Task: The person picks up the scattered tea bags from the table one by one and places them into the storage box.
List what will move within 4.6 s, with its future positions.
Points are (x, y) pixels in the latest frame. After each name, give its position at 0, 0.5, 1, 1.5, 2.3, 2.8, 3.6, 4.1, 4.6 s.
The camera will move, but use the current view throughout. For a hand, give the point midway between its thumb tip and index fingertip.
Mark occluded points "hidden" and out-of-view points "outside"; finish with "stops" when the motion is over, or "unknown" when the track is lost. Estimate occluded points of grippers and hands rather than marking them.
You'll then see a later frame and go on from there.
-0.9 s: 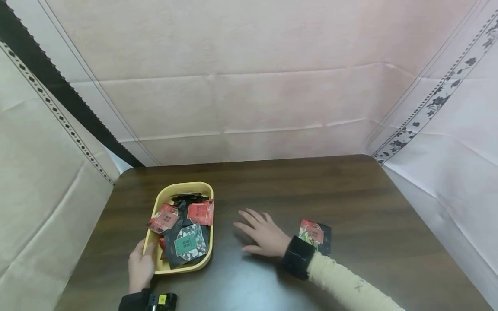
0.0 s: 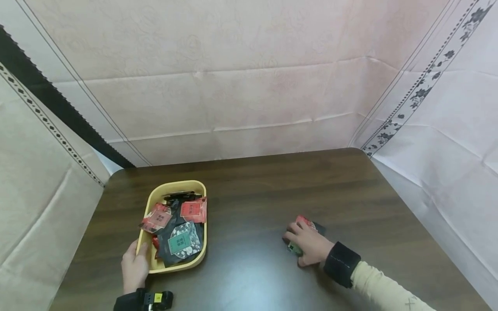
green-label tea bag: (296, 248) (284, 240) (237, 228) (212, 230) (179, 232) stops
red and black tea bag: (310, 227) (310, 227) (310, 227) (310, 227) (310, 227) (310, 227) (307, 238) (300, 235) (272, 219)
right hand: (290, 248) (281, 237) (236, 226) (180, 228) (163, 240) (230, 235) (294, 238) (295, 236) (273, 221)

